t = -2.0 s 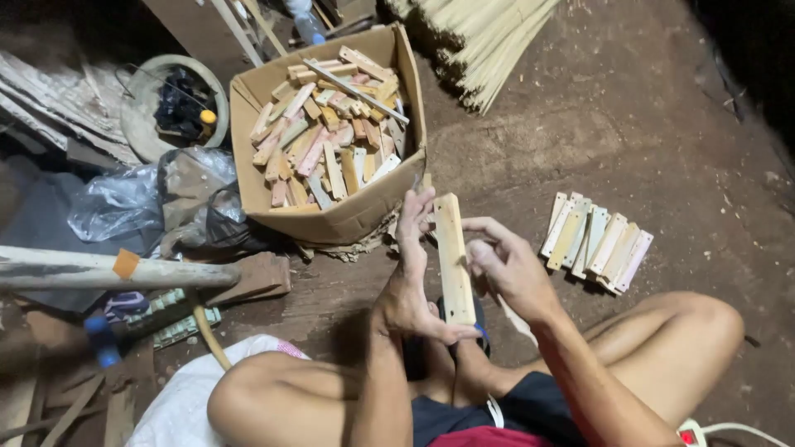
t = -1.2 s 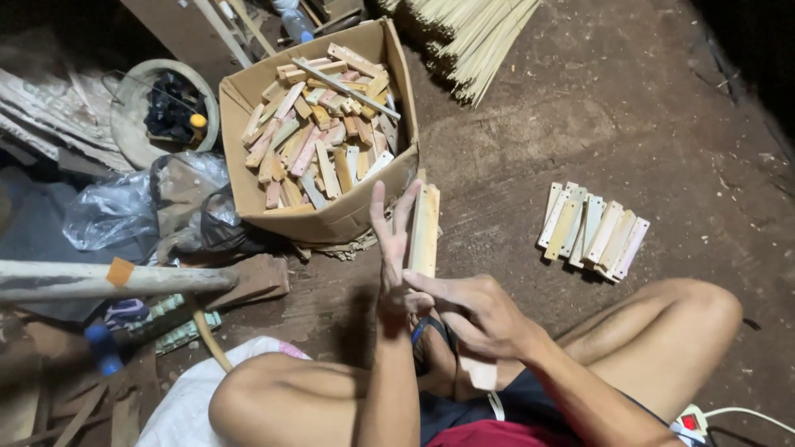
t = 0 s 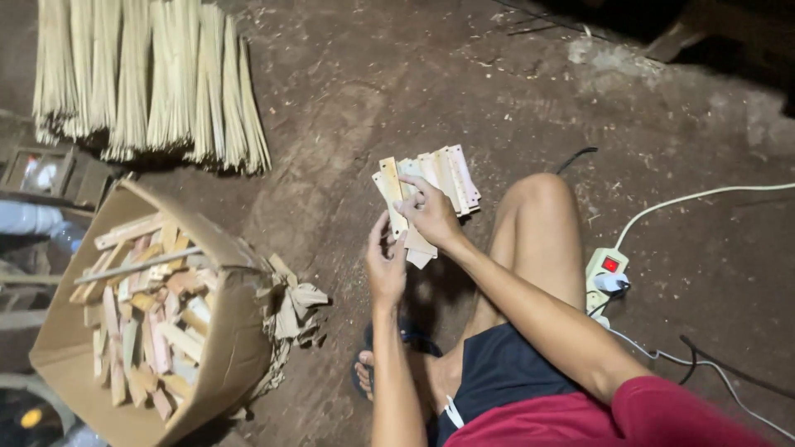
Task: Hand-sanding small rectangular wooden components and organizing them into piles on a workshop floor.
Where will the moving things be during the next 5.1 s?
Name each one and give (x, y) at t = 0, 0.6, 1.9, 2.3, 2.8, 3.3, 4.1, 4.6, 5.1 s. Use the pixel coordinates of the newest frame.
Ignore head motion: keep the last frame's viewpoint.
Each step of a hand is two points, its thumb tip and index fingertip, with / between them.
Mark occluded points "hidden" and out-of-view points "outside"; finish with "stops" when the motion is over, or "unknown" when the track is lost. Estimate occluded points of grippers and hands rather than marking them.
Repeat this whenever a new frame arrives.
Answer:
pale cream wooden slat with holes: (394, 197) (420, 195) (411, 204) stops
pinkish wooden slat with yellow edge and holes: hidden hidden hidden hidden hidden (167, 327) (223, 412) (230, 394) (233, 385)
small piece of sandpaper: (420, 250) (439, 234) (175, 324) (191, 267) (184, 270) (176, 306) (275, 343) (232, 390) (221, 375)
left hand: (406, 234)/(386, 211) (426, 236)/(424, 211) (165, 378)/(168, 368) (189, 287)/(192, 287) (203, 282)/(210, 283) (203, 356)/(175, 345) outside/(149, 382) outside/(203, 346) (222, 445)/(217, 343)
right hand: (397, 206)/(399, 179) (437, 196)/(437, 191) (175, 335)/(160, 327) (196, 279)/(190, 270) (180, 287)/(189, 275) (166, 331)/(170, 316) (265, 347)/(257, 315) (251, 412)/(221, 382) (261, 412)/(225, 380)

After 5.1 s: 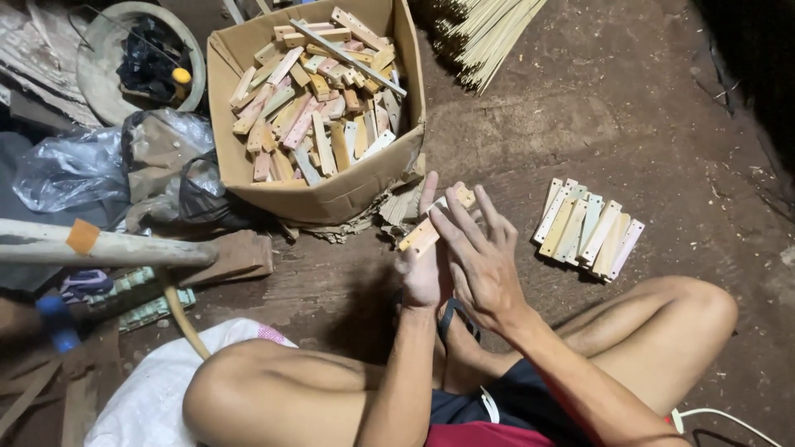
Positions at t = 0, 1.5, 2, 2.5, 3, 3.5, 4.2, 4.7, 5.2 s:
pinkish wooden slat with yellow edge and holes: (434, 221) (446, 220) (442, 220) (446, 222) (448, 222) (445, 231) (442, 219) (445, 222) (451, 225)
small piece of sandpaper: (445, 206) hidden hidden hidden hidden (458, 193) hidden hidden (461, 181)
left hand: (408, 255)/(431, 179) (423, 253)/(426, 185) (440, 251)/(420, 178) (435, 272)/(430, 180) (453, 279)/(429, 179) (429, 282)/(426, 181) (432, 275)/(426, 177) (421, 279)/(429, 173) (439, 285)/(425, 169)
right hand: (451, 263)/(433, 212) (434, 278)/(419, 243) (440, 255)/(465, 207) (444, 262)/(431, 219) (449, 269)/(430, 226) (471, 240)/(457, 196) (426, 264)/(410, 218) (455, 258)/(436, 213) (469, 226)/(454, 187)

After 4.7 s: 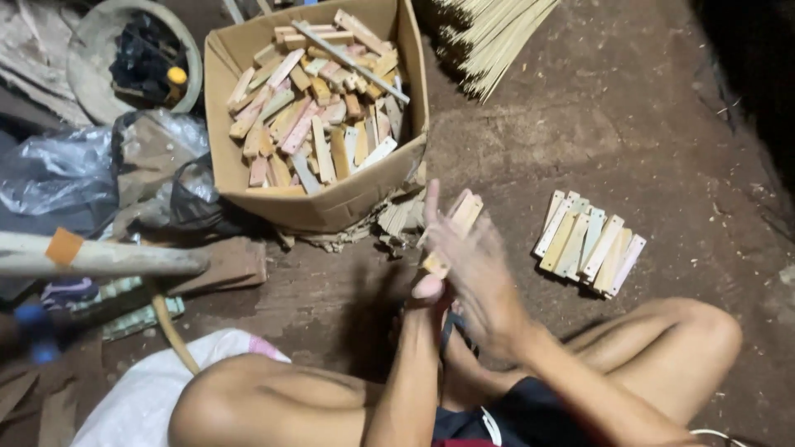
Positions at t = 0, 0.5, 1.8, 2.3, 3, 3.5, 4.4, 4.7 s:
pinkish wooden slat with yellow edge and holes: (452, 235) (460, 239) (473, 235) (482, 250) (455, 254) (441, 249) (447, 245) (439, 252)
small piece of sandpaper: hidden (471, 193) (505, 197) (497, 223) (467, 202) (445, 208) (459, 193) (450, 202)
left hand: (426, 294)/(436, 182) (447, 303)/(433, 179) (506, 326)/(447, 176) (514, 331)/(473, 184) (460, 320)/(414, 186) (423, 286)/(402, 184) (433, 291)/(398, 185) (432, 294)/(393, 189)
right hand: (463, 273)/(444, 225) (478, 240)/(463, 198) (516, 221)/(503, 174) (481, 234)/(473, 201) (487, 246)/(476, 198) (445, 264)/(439, 217) (471, 245)/(454, 201) (473, 231)/(457, 188)

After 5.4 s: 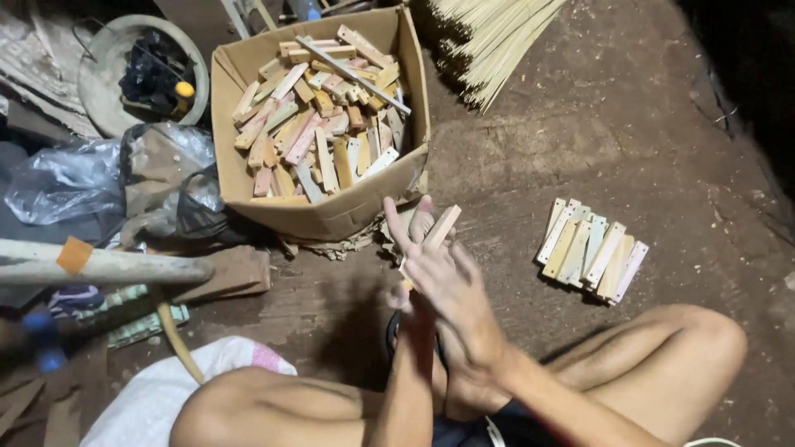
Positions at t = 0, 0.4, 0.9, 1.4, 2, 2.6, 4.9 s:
pinkish wooden slat with yellow edge and holes: (432, 243) (431, 265) (446, 259) (459, 259) (425, 241) (425, 256) (426, 261)
small piece of sandpaper: (442, 217) (438, 219) (472, 210) (471, 229) hidden hidden (437, 218)
left hand: (402, 287)/(390, 199) (404, 298)/(391, 200) (474, 333)/(386, 194) (506, 330)/(429, 190) (414, 281)/(406, 199) (399, 286)/(405, 207) (395, 287)/(411, 202)
right hand: (437, 290)/(412, 248) (459, 262)/(435, 222) (483, 225)/(468, 185) (456, 245)/(455, 213) (429, 312)/(402, 269) (446, 261)/(429, 216) (447, 265)/(430, 218)

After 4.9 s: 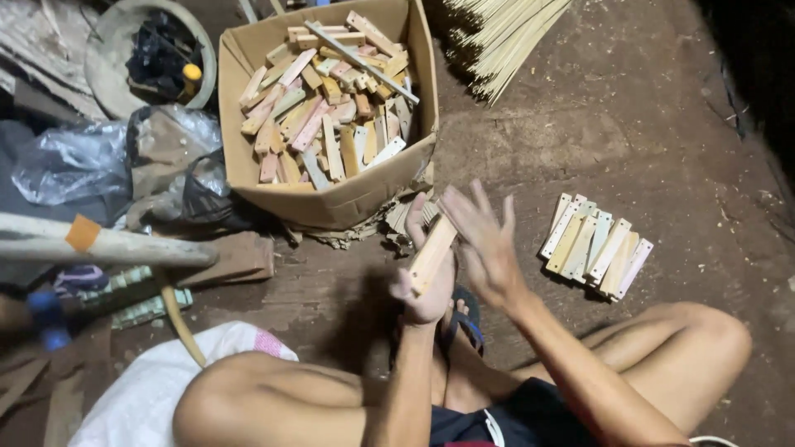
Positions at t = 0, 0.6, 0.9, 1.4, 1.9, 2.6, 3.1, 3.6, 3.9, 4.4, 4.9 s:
pinkish wooden slat with yellow edge and holes: (432, 253) (465, 249) (476, 260) (442, 256) (431, 254) (428, 267) (431, 258) (438, 268) (445, 268) (462, 255) (443, 255)
small piece of sandpaper: (445, 211) (475, 214) (484, 221) (426, 264) (429, 248) (432, 229) (440, 231) (449, 232) (451, 221) (482, 237) (470, 252)
left hand: (402, 278)/(419, 194) (500, 324)/(438, 190) (508, 330)/(463, 191) (436, 279)/(390, 193) (431, 278)/(370, 193) (441, 313)/(371, 195) (417, 250)/(375, 201) (450, 257)/(368, 191) (442, 301)/(378, 200) (496, 331)/(432, 188) (466, 334)/(392, 188)
right hand: (453, 258)/(437, 211) (484, 228)/(475, 183) (466, 230)/(461, 190) (463, 282)/(436, 250) (453, 285)/(421, 241) (443, 280)/(417, 238) (441, 281)/(416, 246) (455, 262)/(430, 228) (468, 244)/(445, 216) (461, 247)/(461, 222) (472, 259)/(467, 217)

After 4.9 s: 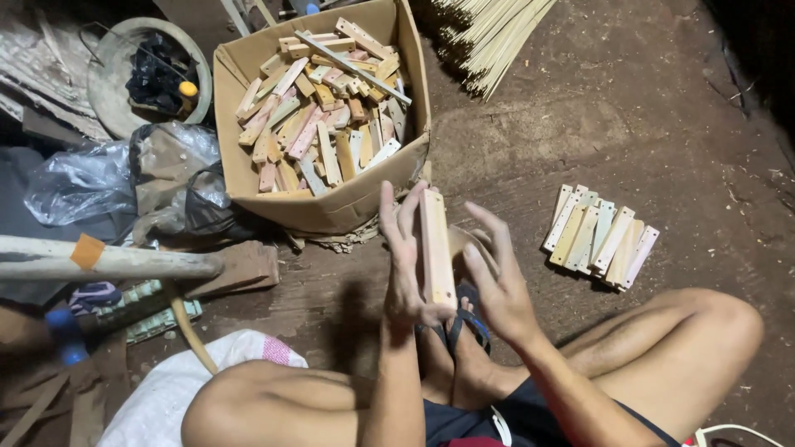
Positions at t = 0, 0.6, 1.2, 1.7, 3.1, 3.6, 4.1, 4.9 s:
pinkish wooden slat with yellow edge and holes: (436, 250) (435, 261) (444, 260) (433, 264) (433, 244) (463, 262) (462, 257) (469, 248)
small piece of sandpaper: (463, 246) hidden hidden hidden hidden (490, 261) (491, 256) (493, 247)
left hand: (462, 327)/(383, 186) (439, 311)/(394, 181) (411, 285)/(420, 186) (424, 270)/(430, 188) (428, 287)/(380, 185) (493, 342)/(438, 191) (493, 334)/(446, 194) (504, 326)/(450, 190)
right hand: (466, 253)/(459, 211) (451, 271)/(421, 227) (433, 279)/(414, 250) (431, 272)/(416, 241) (454, 299)/(425, 263) (476, 256)/(466, 218) (477, 265)/(459, 233) (467, 245)/(463, 211)

